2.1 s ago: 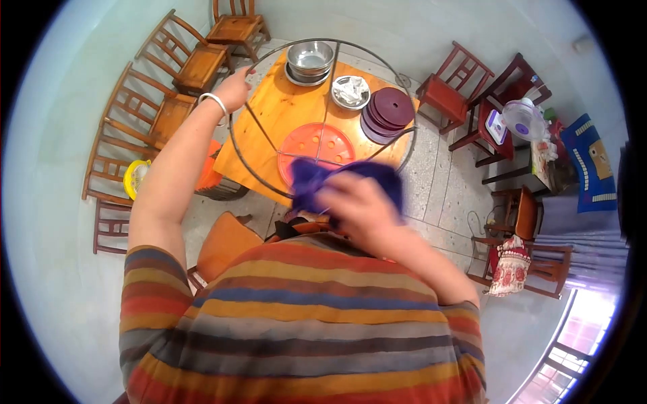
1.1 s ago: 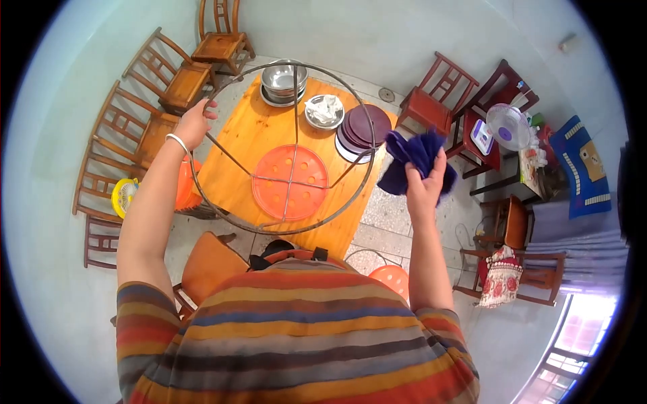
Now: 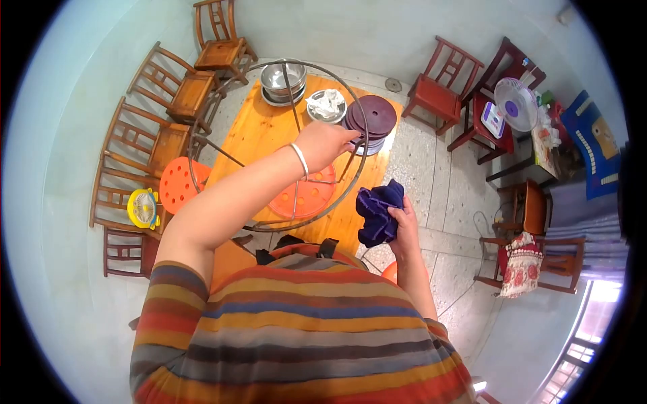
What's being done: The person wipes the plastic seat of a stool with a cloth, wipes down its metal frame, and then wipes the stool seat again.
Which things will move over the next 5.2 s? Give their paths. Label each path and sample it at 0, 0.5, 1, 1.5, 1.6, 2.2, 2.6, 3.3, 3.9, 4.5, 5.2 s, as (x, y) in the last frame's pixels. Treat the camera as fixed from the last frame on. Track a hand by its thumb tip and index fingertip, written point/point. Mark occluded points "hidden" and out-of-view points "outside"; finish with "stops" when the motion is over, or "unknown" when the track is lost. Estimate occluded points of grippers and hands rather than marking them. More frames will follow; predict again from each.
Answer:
orange stool with metal frame: (293, 162) (288, 177) (288, 177) (285, 167) (280, 166) (280, 168) (293, 166) (305, 167) (268, 157) (252, 149) (239, 150)
dark purple cloth: (379, 212) (393, 207) (324, 133) (253, 221) (184, 173) (245, 235) (306, 237) (361, 225) (352, 234) (312, 193) (305, 198)
left hand: (351, 148)/(353, 137) (322, 145)/(322, 157) (333, 127)/(325, 102) (222, 233)/(240, 217) (165, 183)/(171, 161) (242, 231)/(241, 230) (304, 238)/(302, 225) (282, 242)/(281, 218) (193, 191)/(189, 196) (182, 165)/(179, 172) (158, 169)/(160, 178)
right hand: (390, 209)/(390, 188) (410, 205)/(403, 182) (392, 129)/(388, 119) (366, 119)/(355, 125) (368, 118)/(355, 125) (370, 117)/(358, 125) (309, 234)/(311, 223) (367, 216)/(368, 213) (356, 227)/(355, 220) (307, 203)/(309, 188) (307, 184)/(313, 179)

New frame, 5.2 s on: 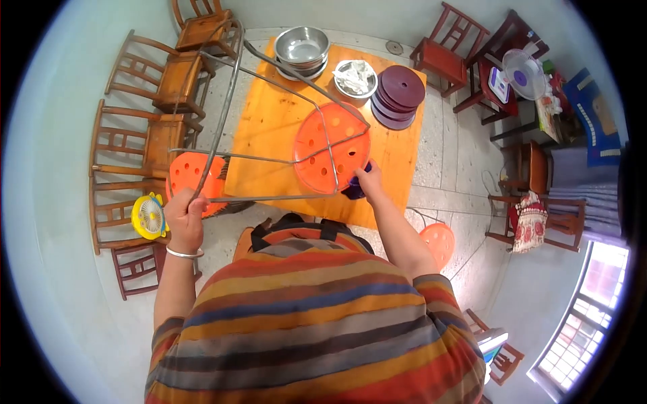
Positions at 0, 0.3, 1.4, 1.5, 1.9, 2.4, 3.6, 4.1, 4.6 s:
orange stool with metal frame: (283, 141) (307, 154) (328, 149) (332, 149) (339, 148) (336, 148) (339, 145) (333, 163) (337, 166)
dark purple cloth: (356, 184) (404, 193) (401, 199) (395, 192) (402, 145) (397, 167) (400, 197) (398, 175) (398, 209)
left hand: (199, 194)/(200, 203) (203, 181)/(214, 193) (342, 209)/(344, 201) (347, 207)/(344, 200) (354, 206)/(344, 202) (352, 206)/(345, 203) (363, 172)/(349, 166) (360, 217)/(346, 213) (360, 212)/(350, 210)
right hand: (357, 169)/(360, 162) (399, 180)/(404, 170) (395, 201)/(410, 190) (380, 205)/(393, 192) (403, 135)/(409, 131) (398, 161)/(401, 156) (405, 196)/(409, 192) (399, 172)/(400, 169) (399, 210)/(405, 204)

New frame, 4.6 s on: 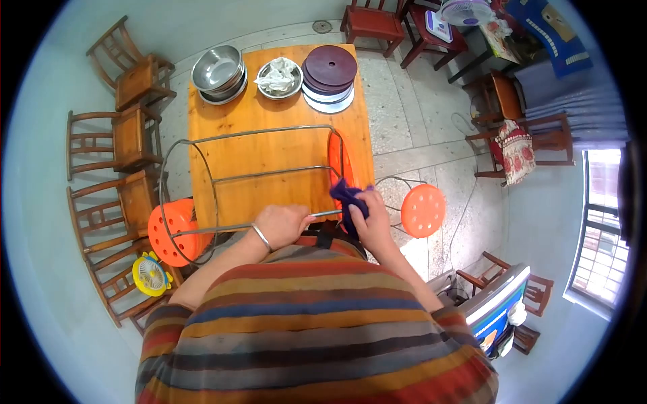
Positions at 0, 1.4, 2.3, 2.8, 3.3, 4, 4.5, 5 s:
orange stool with metal frame: (275, 182) (276, 161) (294, 179) (294, 182) (285, 188) (288, 166) (299, 173) (302, 175)
dark purple cloth: (350, 203) (366, 167) (355, 136) (361, 180) (361, 150) (365, 137) (372, 171) (350, 123)
left hand: (313, 219)/(304, 219) (223, 147)/(216, 156) (337, 214)/(323, 215) (337, 212)/(322, 216) (290, 238)/(288, 225) (254, 238)/(244, 235) (293, 156)/(291, 153) (306, 173)/(290, 180)
right hand: (352, 203)/(356, 195) (365, 181)/(377, 154) (349, 129)/(355, 124) (359, 172)/(358, 163) (355, 150)/(357, 128) (370, 149)/(368, 122) (370, 184)/(377, 160) (343, 110)/(344, 109)

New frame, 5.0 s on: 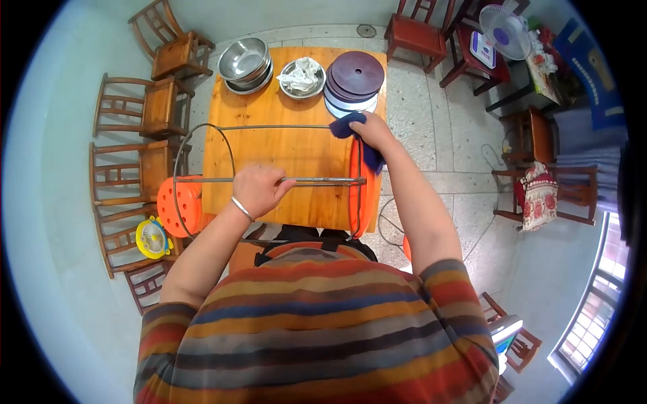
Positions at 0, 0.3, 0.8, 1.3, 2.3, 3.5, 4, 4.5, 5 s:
orange stool with metal frame: (288, 182) (286, 181) (277, 178) (274, 177) (279, 172) stops
dark purple cloth: (357, 136) (366, 148) (340, 151) (337, 155) (344, 163) (322, 192) (331, 189) (318, 167) (324, 177)
left hand: (292, 181)/(277, 184) (292, 177)/(275, 182) (292, 162)/(281, 163) (286, 164)/(279, 164) (287, 155)/(280, 155) stops
right hand: (351, 121)/(354, 121) (364, 148)/(367, 141) (313, 174)/(306, 160) (318, 167)/(309, 156) (328, 177)/(347, 157) (335, 174)/(359, 147) (334, 177)/(352, 148) (313, 179)/(332, 150) (320, 175)/(351, 149)

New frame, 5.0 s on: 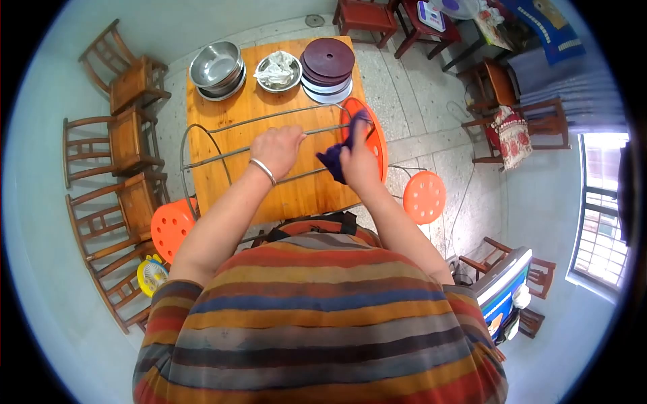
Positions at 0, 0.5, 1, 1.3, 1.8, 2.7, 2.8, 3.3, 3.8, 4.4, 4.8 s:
orange stool with metal frame: (295, 157) (293, 156) (295, 158) (294, 159) (288, 157) (307, 156) (305, 154) (306, 162) (309, 171) (316, 147) (321, 153)
dark purple cloth: (342, 151) (349, 134) (321, 149) (310, 133) (402, 157) (355, 108) (358, 105) (349, 113) (361, 131) (383, 143) (387, 158)
left hand: (303, 137)/(293, 139) (302, 136)/(293, 138) (303, 139)/(295, 139) (299, 136)/(293, 136) (307, 180)/(298, 182) (339, 187)/(327, 191) (335, 180)/(321, 185) (340, 204)/(329, 206) (294, 130)/(285, 116) (317, 149)/(307, 147) (358, 165)/(349, 167)
right hand: (339, 150)/(360, 121) (361, 148)/(368, 127) (340, 136)/(333, 124) (310, 142)/(305, 125) (424, 136)/(423, 129) (353, 98)/(351, 101) (359, 98)/(358, 97) (352, 109)/(352, 106) (362, 126)/(363, 121) (390, 140)/(391, 135) (392, 153)/(393, 146)

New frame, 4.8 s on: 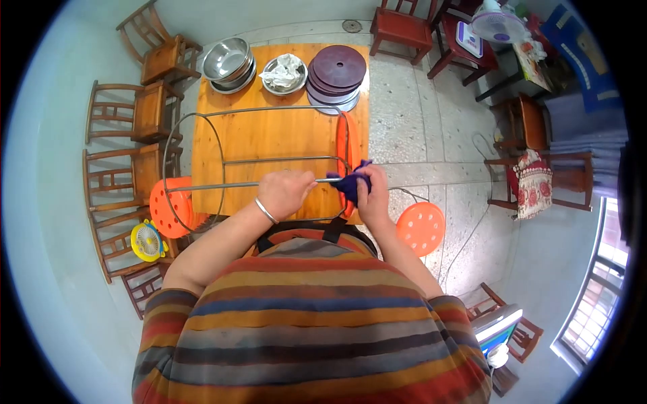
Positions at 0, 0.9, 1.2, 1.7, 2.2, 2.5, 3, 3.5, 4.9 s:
orange stool with metal frame: (278, 167) (275, 169) (276, 171) (282, 186) (262, 160) (262, 162) (260, 167) (263, 171) (271, 187)
dark purple cloth: (352, 184) (344, 140) (341, 130) (345, 151) (340, 148) (340, 165) (362, 196) (334, 128) (340, 157)
left hand: (314, 186)/(305, 186) (318, 210)/(308, 209) (317, 212)/(313, 205) (265, 147)/(260, 145) (254, 144)/(240, 143) (250, 163)/(240, 162) (287, 187)/(277, 185) (293, 215)/(282, 214) (244, 152)/(240, 146)
right hand: (359, 179)/(361, 172) (345, 144)/(348, 137) (342, 124)/(344, 122) (346, 157)/(358, 143) (341, 153)/(354, 135) (339, 172)/(353, 149) (367, 193)/(371, 186) (333, 120)/(334, 119) (340, 165)/(351, 149)

